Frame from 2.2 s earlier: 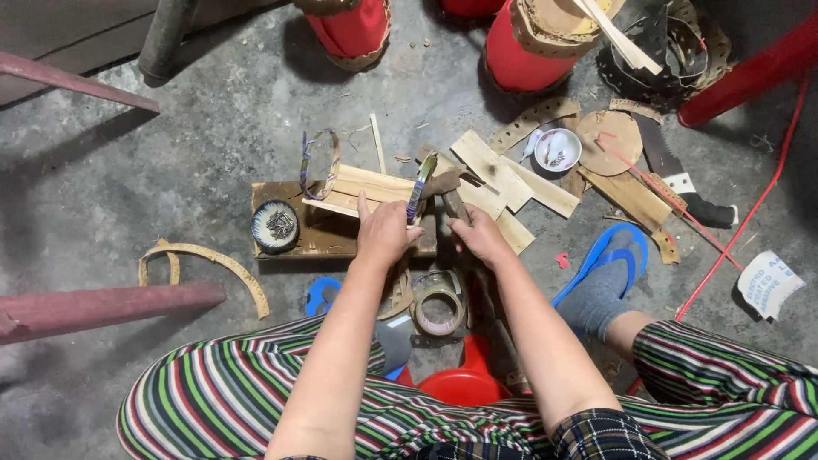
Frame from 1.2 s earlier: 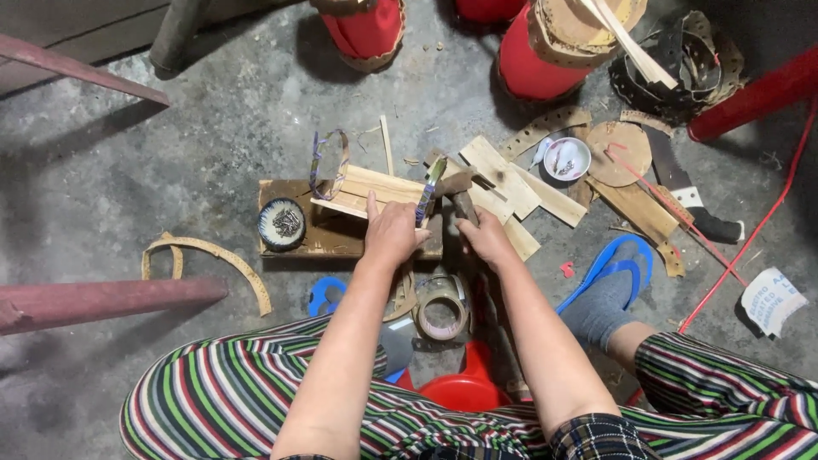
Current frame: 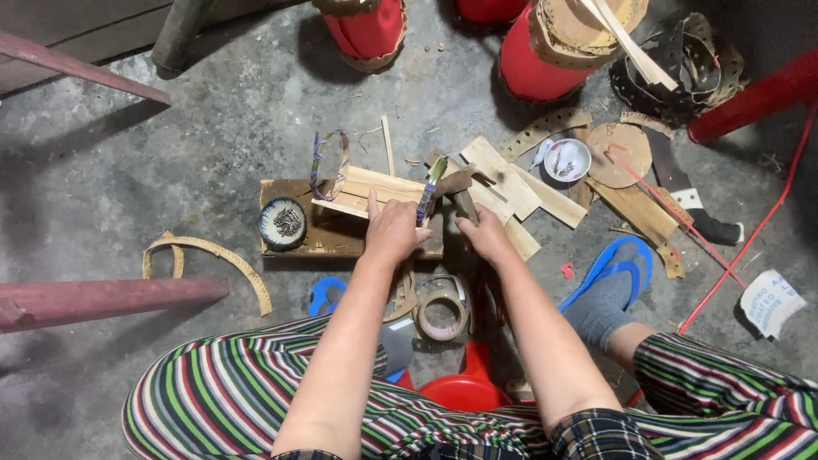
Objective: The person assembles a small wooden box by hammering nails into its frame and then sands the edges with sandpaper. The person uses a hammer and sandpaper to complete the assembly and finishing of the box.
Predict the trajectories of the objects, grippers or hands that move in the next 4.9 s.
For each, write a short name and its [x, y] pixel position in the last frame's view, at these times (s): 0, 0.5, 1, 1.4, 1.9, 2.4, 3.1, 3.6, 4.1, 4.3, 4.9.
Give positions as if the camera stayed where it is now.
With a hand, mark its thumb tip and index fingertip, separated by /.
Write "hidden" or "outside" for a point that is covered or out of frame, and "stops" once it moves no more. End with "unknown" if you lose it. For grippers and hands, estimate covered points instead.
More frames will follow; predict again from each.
wooden slat frame with two hoops: [373, 190] [373, 191] [367, 186] [359, 182] [343, 191] [342, 173] [350, 176] [314, 192] [287, 191] [257, 206] [155, 203]
claw hammer with wooden handle: [486, 266] [484, 268] [505, 259] [490, 257] [466, 261] [470, 275] [505, 280] [490, 286] stops
left hand: [430, 235]/[413, 219] [430, 235]/[414, 219] [431, 219]/[413, 212] [338, 184]/[332, 183] [321, 199]/[320, 189] [379, 165]/[347, 129] [378, 152]/[352, 151] [289, 207]/[290, 208] [261, 218]/[265, 201] [221, 239]/[219, 235] [110, 248]/[119, 215]
right hand: [458, 223]/[460, 223] [454, 224]/[461, 215] [491, 214]/[500, 208] [487, 205]/[492, 211] [452, 229]/[463, 230] [451, 253]/[459, 244] [487, 268]/[495, 252] [576, 207]/[570, 209] [508, 263]/[516, 268] [509, 270]/[522, 275] [428, 322]/[409, 304]

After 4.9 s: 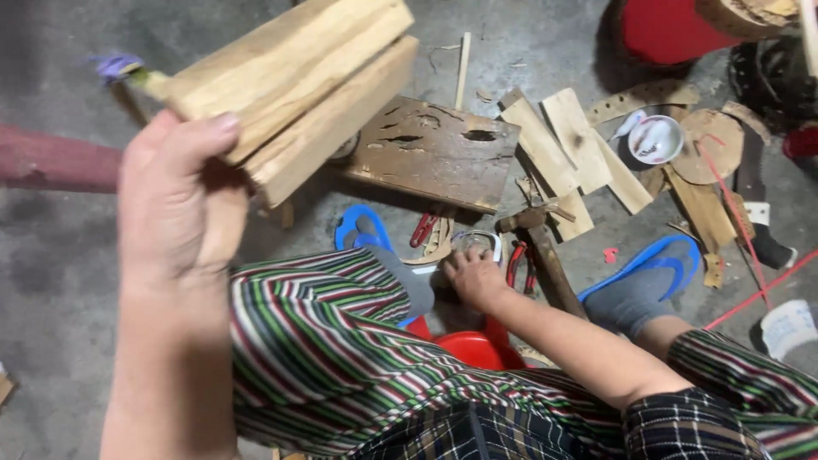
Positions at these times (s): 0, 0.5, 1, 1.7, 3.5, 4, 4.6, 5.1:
wooden slat frame with two hoops: [281, 89] [278, 128] [449, 88] [490, 60] hidden [426, 128] [535, 132] [417, 148]
sandpaper sheet with printed white back: [790, 327] [790, 327] [790, 327] [790, 327] [790, 327] [816, 325] [485, 158] [463, 114]
left hand: [223, 136]/[230, 91] [217, 170]/[215, 152] [380, 97]/[378, 86] [483, 18]/[463, 20] unknown
right hand: [467, 284]/[450, 260] [528, 278]/[541, 273] [529, 270]/[534, 273] outside [727, 356]/[729, 352] outside [509, 241]/[470, 207] [480, 159]/[449, 129]

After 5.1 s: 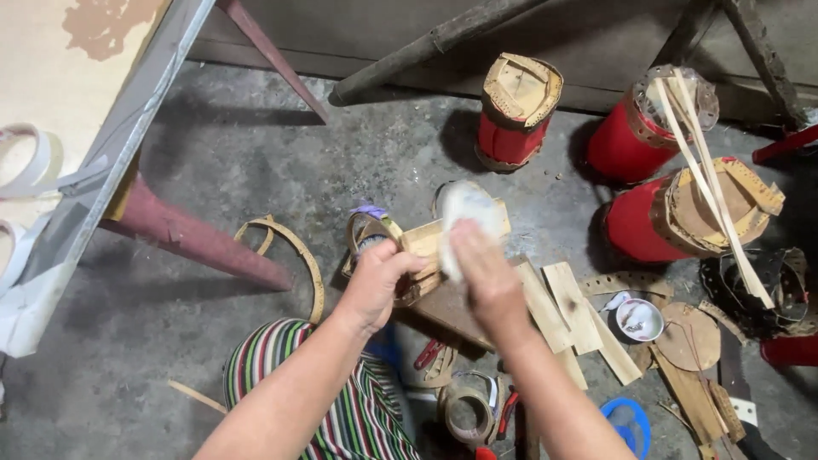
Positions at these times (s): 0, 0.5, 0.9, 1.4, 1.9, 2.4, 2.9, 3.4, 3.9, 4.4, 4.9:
wooden slat frame with two hoops: [432, 243] [443, 242] [452, 249] [457, 246] [429, 237] [415, 231] [412, 214] [410, 224] [413, 232] [410, 236] [411, 241]
sandpaper sheet with printed white back: [468, 227] [545, 199] [552, 213] [569, 211] [517, 219] [448, 242] [418, 252] [441, 247] [489, 213] [440, 229] [450, 220]
left hand: [424, 262]/[421, 251] [403, 250]/[404, 235] [394, 237]/[404, 230] [411, 250]/[405, 232] [396, 230]/[397, 224] [387, 226]/[393, 222] [378, 213]/[387, 216] [377, 215]/[386, 218] [397, 226]/[395, 219] [415, 247]/[414, 237] [422, 257]/[416, 255]
right hand: [474, 255]/[456, 231] [548, 240]/[537, 209] [542, 247]/[544, 218] [553, 240]/[555, 221] [519, 248]/[503, 217] [449, 269]/[439, 245] [424, 274]/[403, 256] [444, 262]/[430, 241] [484, 240]/[474, 217] [455, 252]/[432, 230] [457, 247]/[441, 224]

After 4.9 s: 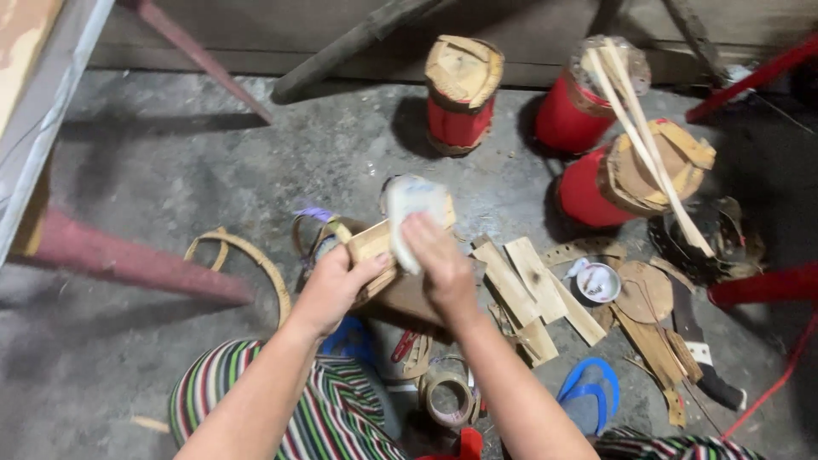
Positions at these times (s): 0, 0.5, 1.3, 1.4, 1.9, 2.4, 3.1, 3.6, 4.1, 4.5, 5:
wooden slat frame with two hoops: [378, 243] [390, 248] [372, 236] [381, 246] [408, 225] [414, 234] [371, 235] [377, 228] [384, 230] [390, 236] [378, 232]
sandpaper sheet with printed white back: [414, 217] [454, 205] [394, 252] [434, 232] [463, 205] [460, 227] [445, 224] [447, 230] [473, 222] [442, 233] [402, 239]
left hand: [390, 258]/[385, 256] [380, 249]/[376, 239] [359, 236]/[363, 235] [364, 238]/[367, 236] [386, 214]/[404, 220] [384, 216]/[398, 227] [321, 215]/[347, 217] [314, 213]/[342, 214] [315, 210]/[342, 213] [383, 255]/[380, 243] [392, 282]/[393, 268]
right hand: [424, 244]/[406, 222] [454, 232]/[436, 212] [389, 280]/[386, 256] [430, 261]/[427, 236] [466, 252]/[449, 218] [450, 259]/[442, 235] [453, 256]/[431, 231] [453, 247]/[438, 223] [471, 252]/[467, 222] [445, 256]/[438, 229] [417, 268]/[396, 245]

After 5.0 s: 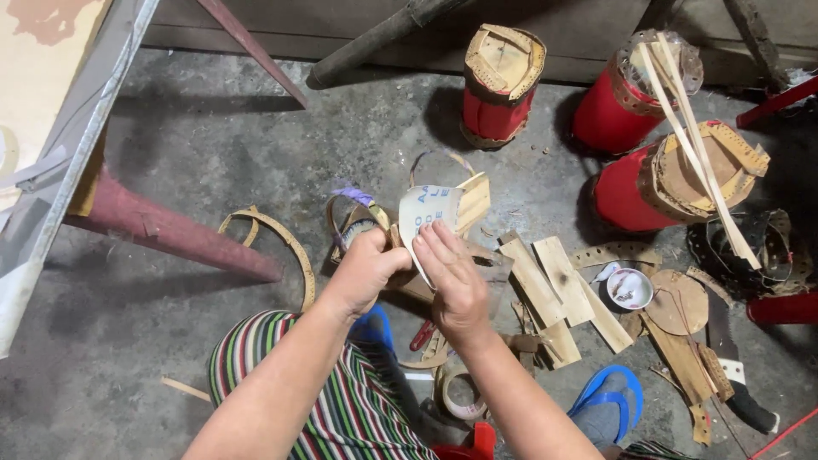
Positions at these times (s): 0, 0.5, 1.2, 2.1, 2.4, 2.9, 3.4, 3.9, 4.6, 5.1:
wooden slat frame with two hoops: [403, 217] [417, 223] [427, 239] [421, 233] [402, 221] [392, 221] [403, 220] [418, 217] [473, 230] [465, 229]
sandpaper sheet with printed white back: [427, 225] [449, 226] [442, 288] [444, 281] [440, 282] [479, 211] [508, 216] [475, 283] stops
left hand: [414, 268]/[415, 254] [417, 275]/[419, 263] [402, 258]/[407, 242] [395, 244]/[398, 228] [374, 215]/[379, 204] [372, 203]/[373, 200] [352, 224]/[367, 213] [357, 243]/[371, 216] [397, 258]/[429, 234] [395, 238]/[406, 230]
right hand: [440, 254]/[421, 230] [459, 239]/[443, 214] [461, 303]/[454, 273] [483, 250]/[497, 213] [433, 334]/[430, 277] [479, 244]/[475, 219] [501, 251]/[490, 221] [500, 237]/[488, 224] [542, 231]/[552, 208] [524, 229]/[525, 223]

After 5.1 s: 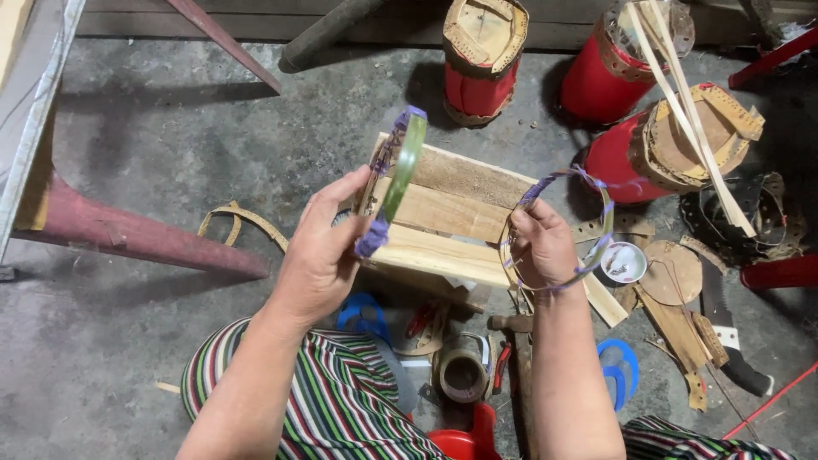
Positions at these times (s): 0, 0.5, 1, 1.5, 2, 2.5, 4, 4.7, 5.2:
wooden slat frame with two hoops: [450, 215] [415, 211] [428, 223] [417, 209] [414, 211] [420, 210] [419, 208] stops
claw hammer with wooden handle: [523, 377] [523, 377] [523, 377] [523, 377] [523, 377] [523, 377] [477, 301] [480, 325] [482, 323]
sandpaper sheet with printed white back: [460, 284] [460, 284] [460, 284] [462, 253] [495, 229] [522, 233] stops
left hand: [374, 231]/[384, 222] [360, 184]/[346, 150] [444, 221]/[428, 197] [434, 262]/[429, 254] [431, 266]/[429, 258] [425, 268]/[428, 259] [427, 266]/[422, 261] stops
right hand: [514, 211]/[514, 204] [470, 219]/[477, 221] [456, 248]/[459, 246] [477, 256]/[482, 246] [517, 249]/[524, 249] [538, 301]/[551, 309] [471, 296]/[485, 284] [480, 290]/[479, 287] [477, 284]/[480, 293]

